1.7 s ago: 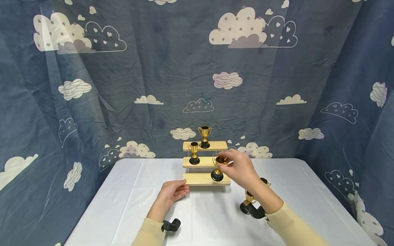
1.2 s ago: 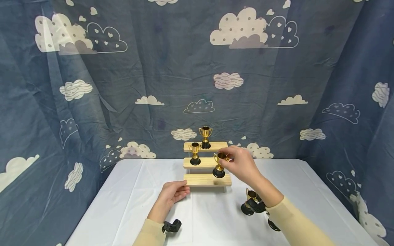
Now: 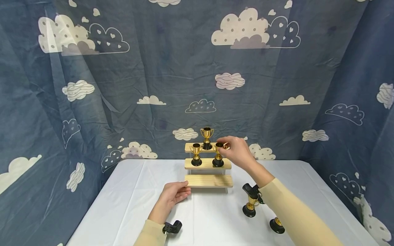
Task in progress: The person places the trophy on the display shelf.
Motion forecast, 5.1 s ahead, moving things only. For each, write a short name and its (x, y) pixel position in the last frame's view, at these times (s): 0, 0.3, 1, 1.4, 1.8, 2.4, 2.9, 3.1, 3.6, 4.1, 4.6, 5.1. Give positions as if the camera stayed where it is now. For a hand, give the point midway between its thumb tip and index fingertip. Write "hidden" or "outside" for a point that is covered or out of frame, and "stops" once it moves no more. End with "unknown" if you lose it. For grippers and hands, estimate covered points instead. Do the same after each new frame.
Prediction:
right hand: (223, 145) (221, 143) (219, 144) (219, 145) (218, 145) (221, 143) (225, 142) (228, 142) (237, 146) (245, 154) (251, 167) (256, 180)

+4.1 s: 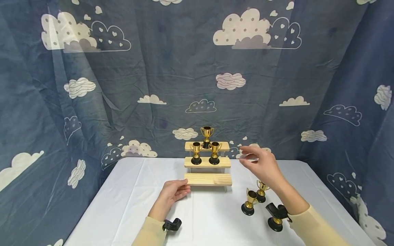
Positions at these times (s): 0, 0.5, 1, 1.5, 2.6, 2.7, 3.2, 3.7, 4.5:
small gold trophy with black base: (250, 203) (250, 203) (250, 203) (250, 203) (250, 203) (250, 203) (250, 202) (249, 203) (242, 196)
right hand: (245, 154) (251, 166) (255, 179) (258, 187) (256, 192) (256, 193) (253, 195) (252, 194) (247, 188)

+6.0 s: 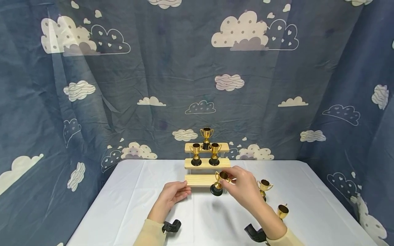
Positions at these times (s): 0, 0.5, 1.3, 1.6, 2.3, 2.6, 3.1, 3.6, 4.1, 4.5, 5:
small gold trophy with black base: (220, 184) (208, 177) (198, 167) (194, 171) stops
right hand: (226, 175) (214, 168) (203, 159) (199, 162) (197, 163) (197, 163) (197, 161) (199, 160) (203, 159) (209, 161) (218, 166)

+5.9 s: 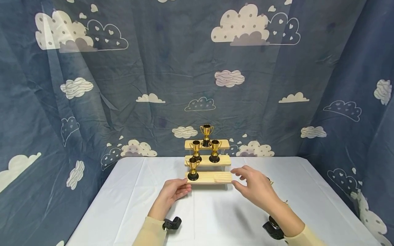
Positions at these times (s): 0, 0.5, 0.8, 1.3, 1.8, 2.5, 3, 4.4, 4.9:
small gold trophy with black base: (281, 212) (281, 212) (281, 212) (281, 212) (281, 212) (281, 212) (281, 216) (272, 221) (265, 217)
right hand: (237, 177) (257, 188) (268, 195) (279, 203) (283, 206) (283, 205) (283, 206) (270, 207) (264, 203)

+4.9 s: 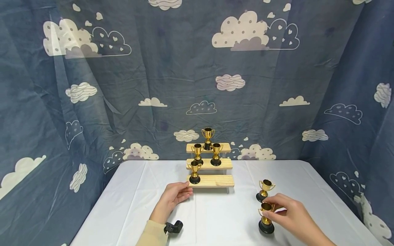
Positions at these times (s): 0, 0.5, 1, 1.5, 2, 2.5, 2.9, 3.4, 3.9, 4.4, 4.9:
small gold trophy with black base: (266, 218) (257, 213) (248, 204) (241, 193) (234, 186) (228, 179) (222, 175) (215, 173) (211, 173) stops
right hand: (266, 205) (257, 201) (249, 193) (243, 182) (237, 177) (231, 170) (225, 166) (218, 164) (214, 164) stops

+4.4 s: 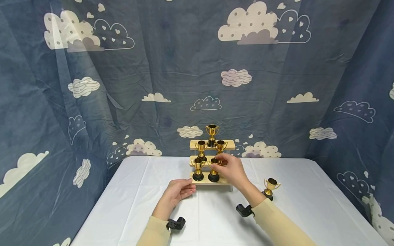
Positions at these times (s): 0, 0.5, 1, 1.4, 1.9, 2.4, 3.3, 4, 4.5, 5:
right hand: (218, 161) (217, 162) (218, 163) (222, 163) (230, 164) (242, 164) (270, 172) (276, 177) (273, 180) (274, 181)

